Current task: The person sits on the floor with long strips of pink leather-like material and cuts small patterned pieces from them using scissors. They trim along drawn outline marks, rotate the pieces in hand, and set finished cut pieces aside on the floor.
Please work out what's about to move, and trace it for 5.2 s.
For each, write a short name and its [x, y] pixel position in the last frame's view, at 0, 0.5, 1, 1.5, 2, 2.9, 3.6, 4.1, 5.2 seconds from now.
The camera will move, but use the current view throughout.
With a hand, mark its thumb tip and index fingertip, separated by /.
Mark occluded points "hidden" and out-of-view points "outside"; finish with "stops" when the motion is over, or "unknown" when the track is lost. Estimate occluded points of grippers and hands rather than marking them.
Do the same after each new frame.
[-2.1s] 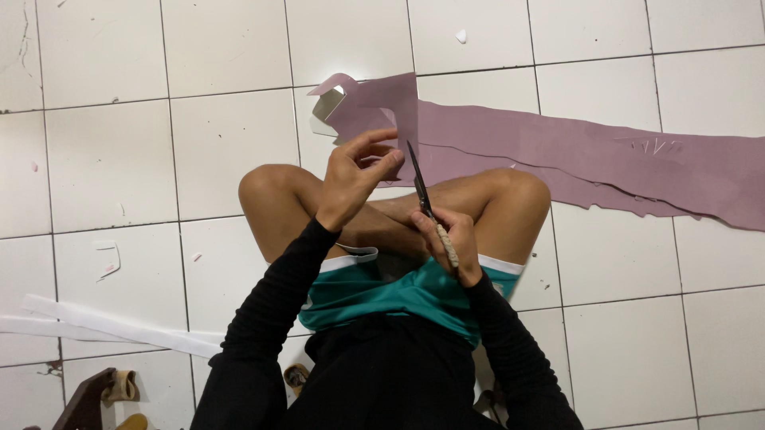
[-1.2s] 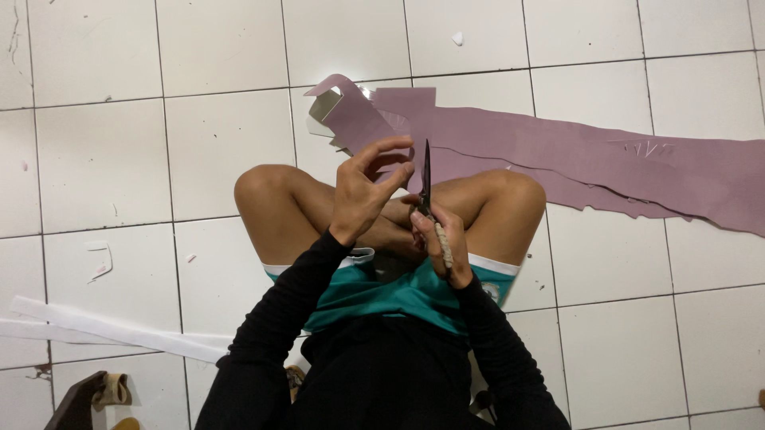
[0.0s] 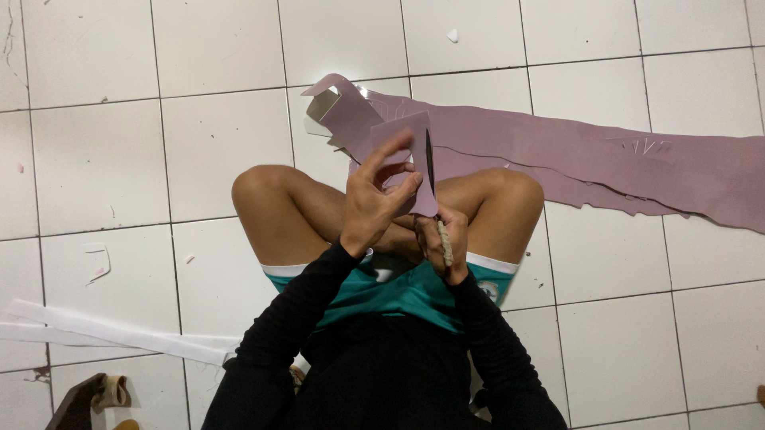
metal scissors with wrapped handle: [435, 205] [427, 201] [427, 196] [431, 196] [433, 200] [423, 191] [425, 192] [427, 202] [418, 187]
U-shaped pink leather piece: [420, 161] [413, 182] [420, 192] [427, 199] [417, 206] [387, 173] [379, 168] [384, 170] [374, 173]
left hand: [418, 175]/[404, 129] [404, 162]/[397, 135] [410, 176]/[404, 151] [418, 184]/[412, 162] [416, 185]/[406, 139] [407, 173]/[402, 145] [401, 165]/[402, 139] [403, 167]/[408, 152] [394, 165]/[396, 150]
right hand: [421, 212]/[415, 221] [415, 216]/[407, 200] [417, 210]/[401, 207] [417, 207]/[409, 215] [425, 210]/[415, 211] [413, 198]/[404, 195] [417, 204]/[405, 201] [421, 212]/[406, 204] [407, 198]/[400, 214]

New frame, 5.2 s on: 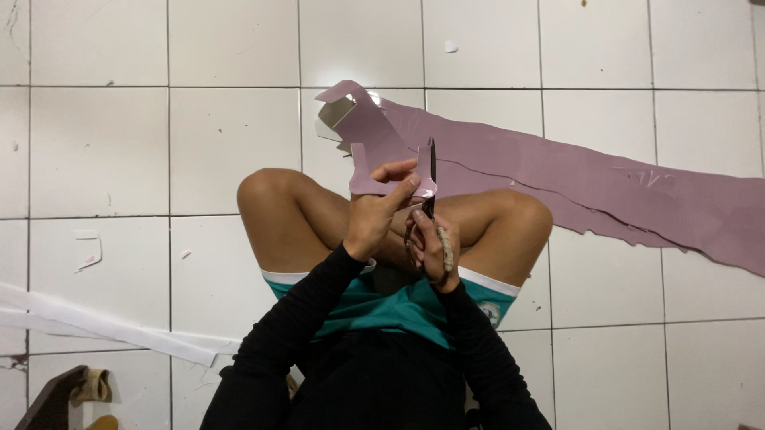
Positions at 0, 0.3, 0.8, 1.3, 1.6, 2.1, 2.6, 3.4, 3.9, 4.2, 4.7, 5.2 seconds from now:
metal scissors with wrapped handle: [430, 203] [404, 192] [413, 196] [443, 190] [543, 199] [428, 220] [423, 213] [441, 208] [420, 224] [417, 231] [444, 214] [431, 210]
U-shaped pink leather piece: [391, 188] [361, 174] [278, 95] stops
short pink leather strip: [373, 131] [373, 131] [373, 131] [417, 148] [499, 156] [429, 157] [437, 172] [463, 187] stops
U-shaped pink leather piece: hidden hidden hidden hidden hidden hidden hidden [352, 136] [387, 192] [384, 205] [378, 143] [377, 134]
left hand: [410, 179]/[412, 164] [382, 171]/[384, 157] [334, 110]/[317, 113] [404, 179]/[400, 170] [397, 174]/[405, 165] [395, 158]/[389, 147] [403, 178]/[394, 167] [370, 159]/[373, 165] [389, 201]/[379, 202] [389, 214]/[379, 206] [364, 146]/[364, 140] [392, 163]/[382, 152]
right hand: [419, 213]/[409, 228] [394, 201]/[388, 217] [407, 198]/[399, 211] [437, 175]/[428, 187] [519, 182]/[534, 188] [427, 235]/[416, 242] [419, 214]/[410, 224] [437, 214]/[428, 224] [414, 239]/[406, 217] [411, 242]/[409, 236] [433, 226]/[431, 231] [426, 221]/[413, 219]

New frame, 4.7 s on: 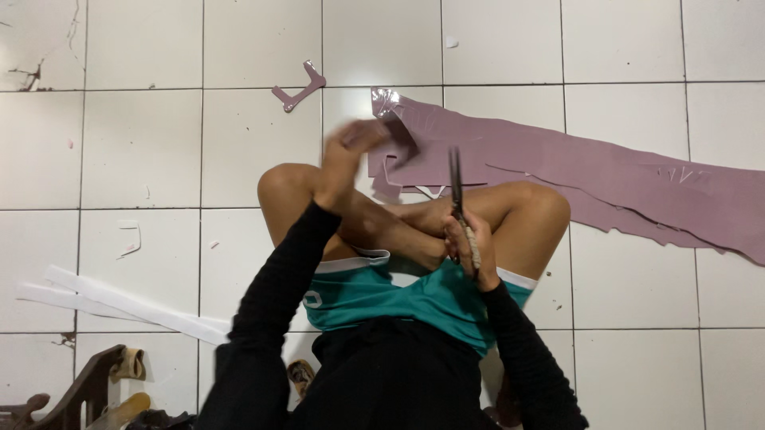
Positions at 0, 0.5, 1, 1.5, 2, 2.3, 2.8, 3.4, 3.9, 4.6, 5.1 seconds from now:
U-shaped pink leather piece: [392, 137] [391, 128] [403, 129] [445, 135] [446, 134] [449, 136] [456, 144] [464, 153] [460, 143] [450, 155] [448, 161]
left hand: [378, 140]/[379, 135] [405, 156]/[396, 146] [417, 161]/[406, 149] [423, 155]/[422, 116] [428, 155]/[424, 116] [430, 157]/[427, 118] [427, 156]/[429, 141] [436, 171]/[438, 161] [442, 175]/[438, 168] [444, 171]/[447, 138] [446, 171]/[447, 136]
right hand: [447, 220]/[445, 226] [439, 214]/[427, 213] [446, 214]/[434, 227] [438, 220]/[428, 209] [436, 219]/[428, 209] [437, 216]/[434, 221] [438, 218]/[431, 220] [458, 215]/[435, 216] [452, 210]/[436, 213] [446, 213]/[432, 213] [443, 218]/[434, 224]

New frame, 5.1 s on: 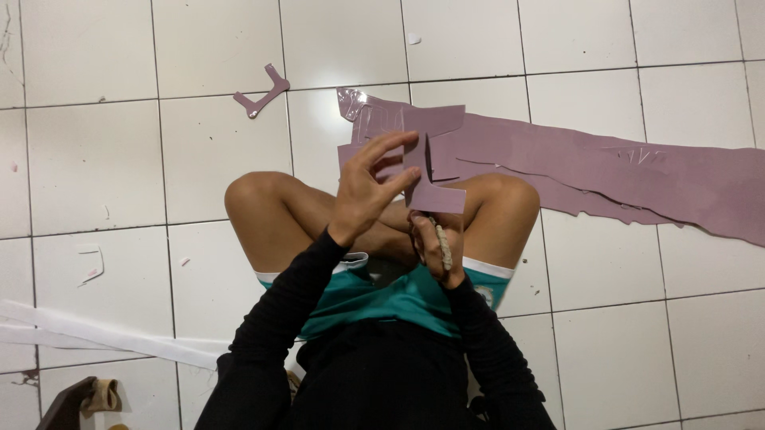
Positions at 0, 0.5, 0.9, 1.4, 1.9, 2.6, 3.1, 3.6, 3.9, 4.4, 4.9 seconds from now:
metal scissors with wrapped handle: [432, 201] [433, 199] [432, 199] [432, 199] [428, 193] [438, 187] [428, 202] [432, 200] [471, 185] [431, 187] [398, 201]
U-shaped pink leather piece: [416, 159] [421, 180] [415, 187] [422, 195] [450, 183] [433, 197] [373, 200] [377, 201] [400, 207] [357, 204] [306, 135]
left hand: [414, 169]/[412, 134] [414, 173]/[412, 143] [403, 153]/[403, 128] [404, 169]/[407, 153] [402, 172]/[399, 157] [394, 162]/[394, 156] [387, 154]/[379, 151] [391, 151]/[386, 151] [413, 184]/[414, 167] [388, 204]/[386, 180] [345, 148]/[329, 105]
right hand: [416, 215]/[408, 222] [426, 218]/[409, 207] [428, 225]/[413, 210] [429, 219]/[407, 207] [423, 203]/[404, 205] [425, 204]/[420, 219] [419, 217]/[417, 213] [426, 211]/[423, 228] [442, 203]/[445, 189] [400, 199]/[405, 189] [385, 216]/[390, 217]

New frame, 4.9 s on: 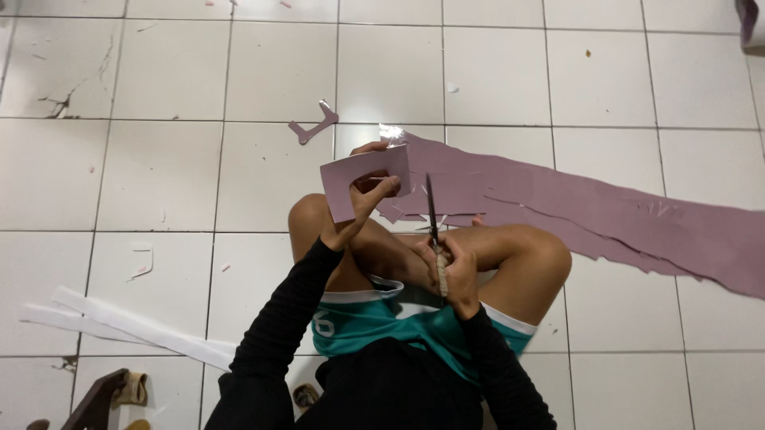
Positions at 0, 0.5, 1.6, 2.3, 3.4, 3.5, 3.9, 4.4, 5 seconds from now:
metal scissors with wrapped handle: [434, 233] [454, 225] [457, 230] [465, 232] [469, 224] [466, 222] [461, 221] stops
U-shaped pink leather piece: [363, 168] [403, 165] [409, 178] [424, 197] [409, 184] [408, 178] [413, 177] [416, 160] [447, 147]
left hand: [396, 183]/[386, 145] [438, 183]/[429, 146] [444, 191]/[440, 160] [452, 201]/[450, 180] [442, 191]/[442, 174] [442, 191]/[442, 174] [451, 197]/[449, 182] [448, 199]/[433, 182] [443, 196]/[436, 153]
right hand: [421, 246]/[424, 246] [452, 236]/[438, 228] [451, 240]/[438, 233] [457, 238]/[445, 239] [457, 231]/[447, 229] [455, 231]/[448, 221] [449, 228]/[444, 216] [453, 230]/[441, 221] [452, 234]/[441, 232]

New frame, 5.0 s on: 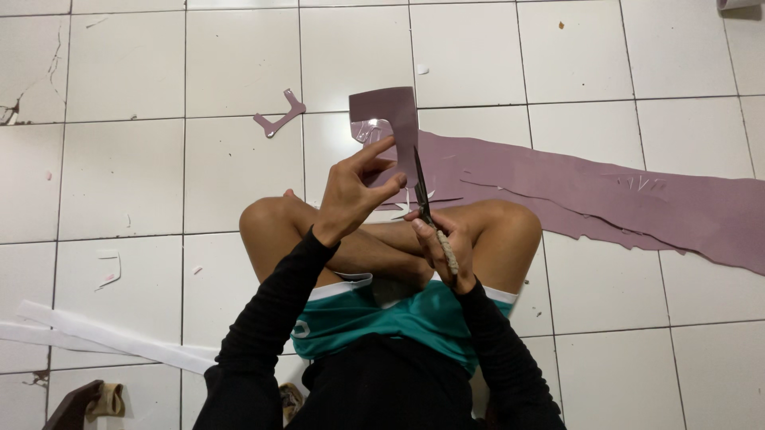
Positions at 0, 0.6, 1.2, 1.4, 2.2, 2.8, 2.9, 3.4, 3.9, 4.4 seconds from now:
metal scissors with wrapped handle: [423, 207] [420, 212] [424, 214] [421, 216] [415, 224] [426, 218] [426, 218] [423, 212] stops
U-shaped pink leather piece: [404, 128] [412, 148] [409, 153] [405, 157] [397, 175] [416, 202] [416, 205] [420, 215] [420, 217] [399, 218]
left hand: [403, 180]/[394, 135] [402, 186]/[400, 161] [405, 186]/[399, 161] [402, 183]/[400, 155] [393, 168]/[385, 132] [409, 192]/[405, 159] [407, 187]/[403, 161] [408, 193]/[405, 177] [410, 197]/[409, 177] [401, 193]/[390, 143]
right hand: [418, 220]/[408, 219] [412, 222]/[398, 212] [413, 223]/[402, 229] [410, 222]/[404, 233] [409, 235]/[407, 244] [417, 227]/[403, 217] [415, 228]/[402, 222] [412, 222]/[398, 217] [414, 218]/[408, 225] [415, 221]/[405, 216]

